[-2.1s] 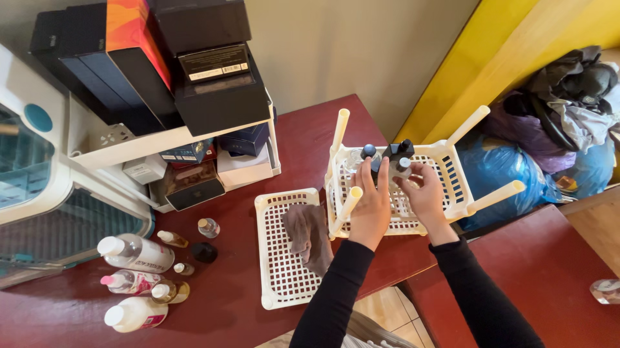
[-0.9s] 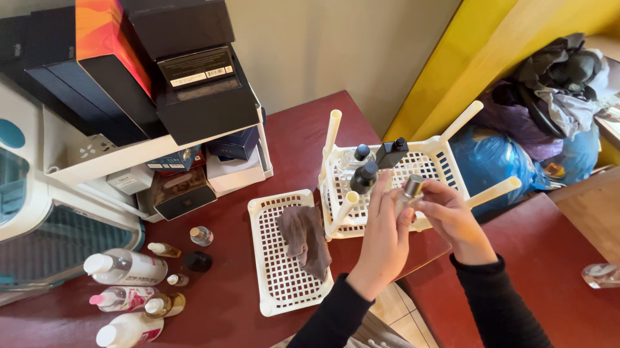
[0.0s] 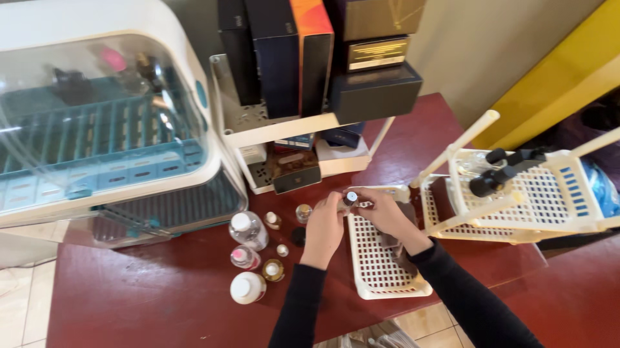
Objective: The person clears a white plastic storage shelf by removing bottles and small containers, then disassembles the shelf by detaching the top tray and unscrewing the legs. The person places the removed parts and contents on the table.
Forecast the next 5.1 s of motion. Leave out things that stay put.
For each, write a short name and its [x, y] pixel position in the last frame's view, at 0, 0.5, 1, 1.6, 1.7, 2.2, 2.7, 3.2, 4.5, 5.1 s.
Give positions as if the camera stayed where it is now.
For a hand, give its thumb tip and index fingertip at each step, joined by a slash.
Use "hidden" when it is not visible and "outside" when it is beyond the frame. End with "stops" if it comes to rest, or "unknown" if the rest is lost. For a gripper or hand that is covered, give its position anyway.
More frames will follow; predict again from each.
small clear perfume bottle with silver cap: [349, 201] [333, 200] stops
square black perfume bottle: [525, 160] [525, 160] [525, 160] [525, 160] [525, 160] [525, 160] [533, 159] [573, 152] [334, 183] [311, 191]
left hand: [344, 210]/[340, 196] [325, 203]/[326, 201] [327, 204]/[328, 198] [492, 187]/[496, 147] [532, 195]/[541, 151] [555, 175]/[552, 143] [535, 172]/[533, 141] [576, 161]/[578, 129] [327, 189]/[327, 176] [305, 194]/[305, 187]
right hand: [355, 209]/[348, 189] [336, 210]/[336, 197] [341, 209]/[335, 194] [509, 178]/[509, 158] [560, 174]/[561, 155] [548, 169]/[559, 145] [523, 168]/[531, 153] [555, 163]/[568, 148] [339, 192]/[336, 173] [315, 200]/[312, 185]

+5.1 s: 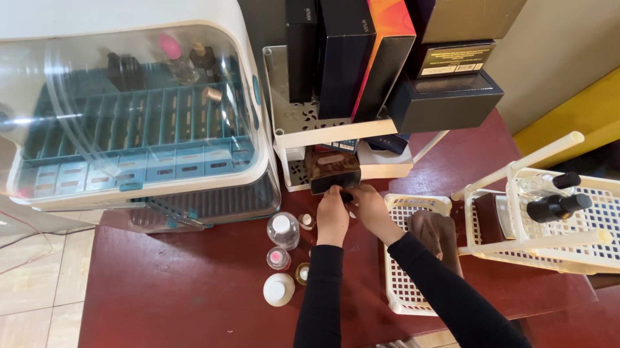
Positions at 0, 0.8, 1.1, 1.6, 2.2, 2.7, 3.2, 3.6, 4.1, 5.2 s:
round black perfume bottle: [554, 207] [554, 207] [554, 207] [554, 207] [565, 198] [612, 201] outside [425, 218] [362, 225] [355, 226]
left hand: [339, 199]/[339, 191] [422, 182]/[425, 165] [579, 200]/[589, 176] outside [569, 223]/[590, 186] [598, 231]/outside outside [412, 237]/[429, 208] [364, 243]/[363, 223] outside
right hand: [347, 205]/[346, 189] [425, 195]/[425, 169] [579, 201]/[596, 173] [619, 215]/outside [556, 218]/[573, 182] [588, 215]/[600, 186] outside [418, 234]/[426, 201] [363, 231]/[362, 216] outside

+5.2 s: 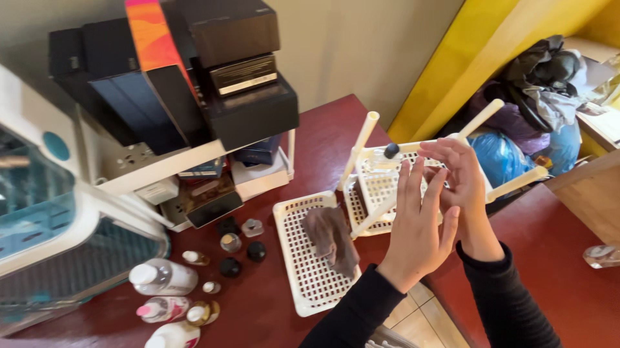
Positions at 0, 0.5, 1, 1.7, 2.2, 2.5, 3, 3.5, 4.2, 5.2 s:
clear glass perfume bottle with black cap: [385, 158] [385, 158] [392, 157] [456, 126] [289, 212] [254, 257] [260, 265] [263, 267] [252, 270] [252, 270]
white plastic shelf leg: [373, 217] [373, 217] [373, 217] [373, 217] [373, 217] [373, 217] [373, 217] [373, 217] [373, 217] [377, 199]
left hand: [454, 207]/[444, 171] [410, 170]/[395, 143] [397, 178]/[384, 149] [444, 168]/[451, 120] [274, 232]/[267, 208] [240, 266]/[237, 251] [249, 272]/[244, 258] [258, 275]/[250, 260] [286, 250]/[287, 238] [384, 203]/[384, 191]
right hand: [425, 175]/[439, 145] [411, 167]/[414, 143] [397, 168]/[402, 145] [455, 146]/[463, 110] [308, 218]/[302, 188] [265, 260]/[256, 239] [263, 275]/[260, 253] [264, 274]/[262, 255] [295, 247]/[288, 224] [385, 207]/[381, 191]

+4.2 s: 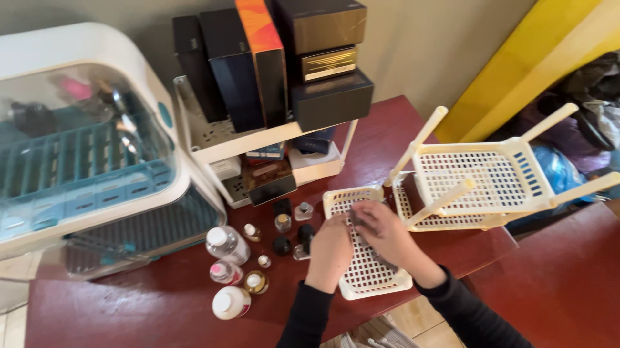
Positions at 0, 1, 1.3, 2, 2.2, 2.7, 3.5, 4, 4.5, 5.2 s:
white plastic shelf leg: [441, 202] [444, 193] [438, 195] [441, 199] [439, 201] [446, 199] [445, 200] [451, 198] [451, 197] [455, 194]
left hand: [349, 233]/[350, 222] [456, 197]/[455, 186] [451, 196]/[449, 187] [449, 204]/[452, 188] [440, 205]/[444, 189] [446, 203]/[447, 192] [444, 205]/[450, 190] [456, 201]/[450, 191] [467, 196]/[464, 197] [455, 197]/[463, 179]
right hand: [359, 230]/[355, 208] [449, 204]/[444, 187] [442, 211]/[437, 199] [445, 213]/[439, 206] [443, 214]/[439, 208] [443, 214]/[438, 207] stops

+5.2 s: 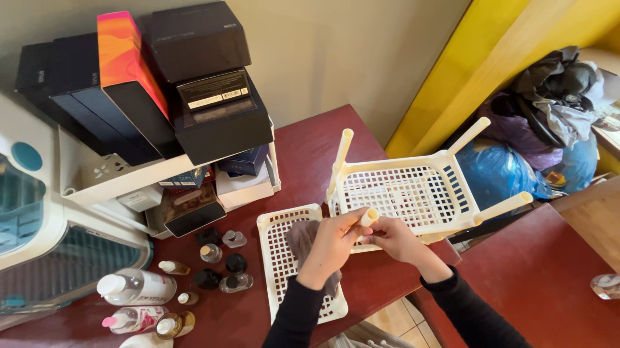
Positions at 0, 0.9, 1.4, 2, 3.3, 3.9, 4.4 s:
white plastic shelf leg: [363, 223] [363, 222] [362, 207] [316, 251] [275, 260] stops
left hand: [363, 226]/[372, 207] [368, 227]/[372, 206] [378, 213]/[358, 202] [315, 234]/[306, 223] [297, 231]/[293, 216] [474, 243]/[459, 207] [509, 215]/[502, 180]
right hand: [363, 240]/[361, 232] [362, 241]/[363, 234] [364, 243]/[362, 237] [329, 272]/[328, 246] [311, 247]/[308, 233] [515, 217]/[514, 209] [481, 218]/[479, 203]

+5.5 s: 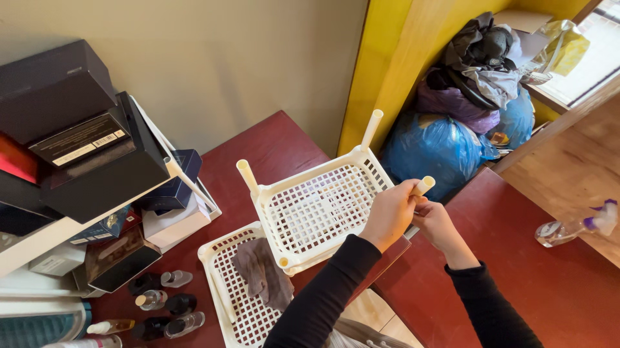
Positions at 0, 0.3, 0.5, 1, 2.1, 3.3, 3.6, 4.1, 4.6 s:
white plastic shelf leg: [418, 191] [421, 190] [420, 192] [418, 189] [416, 191] [422, 191] [422, 189] [413, 173] [328, 227]
left hand: [416, 195]/[422, 185] [417, 197]/[423, 185] [420, 197]/[427, 189] [415, 194]/[417, 183] [413, 201]/[418, 184] [422, 196]/[422, 186] [433, 194]/[416, 184] [424, 182]/[415, 177] [336, 227]/[324, 214]
right hand: [404, 214]/[399, 207] [406, 217]/[400, 208] [409, 218]/[401, 204] [403, 213]/[400, 202] [401, 214]/[397, 201] [402, 217]/[399, 204] [403, 216]/[401, 211] [400, 218]/[398, 204] [363, 224]/[361, 208]

